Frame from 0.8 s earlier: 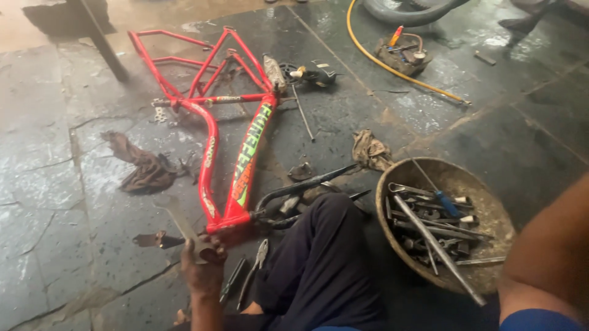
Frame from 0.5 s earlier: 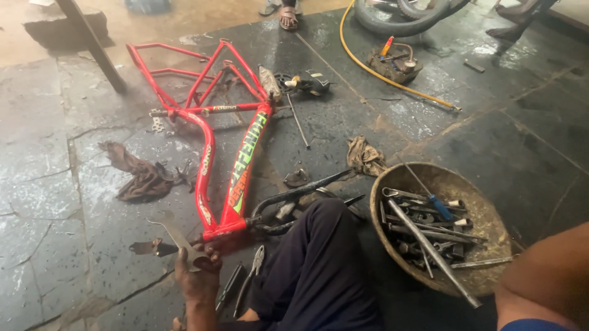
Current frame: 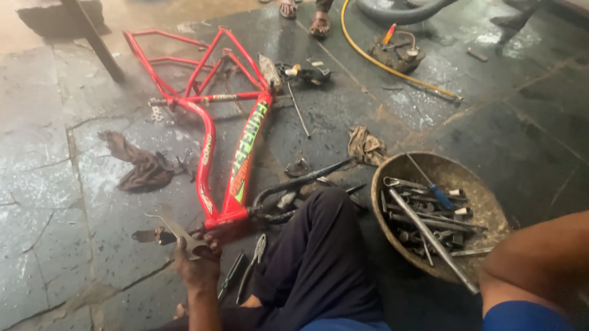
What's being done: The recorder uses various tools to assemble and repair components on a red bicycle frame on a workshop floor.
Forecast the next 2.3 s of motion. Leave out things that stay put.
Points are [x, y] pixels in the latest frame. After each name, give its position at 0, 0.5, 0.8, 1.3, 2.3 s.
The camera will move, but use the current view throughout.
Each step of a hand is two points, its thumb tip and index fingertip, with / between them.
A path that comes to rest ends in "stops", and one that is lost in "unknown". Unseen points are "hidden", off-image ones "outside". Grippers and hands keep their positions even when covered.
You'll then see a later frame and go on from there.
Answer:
flat metal spanner: [181, 234] [181, 235] [189, 221] [237, 228] [246, 221]
left hand: [177, 240]/[196, 234] [179, 241]/[196, 236] [196, 239]/[211, 238] [240, 242]/[249, 239] [202, 247]/[190, 248]
right hand: [424, 102]/[436, 76] [383, 141]/[387, 113] [256, 210]/[251, 192] [235, 239]/[226, 245] [251, 242]/[244, 233]

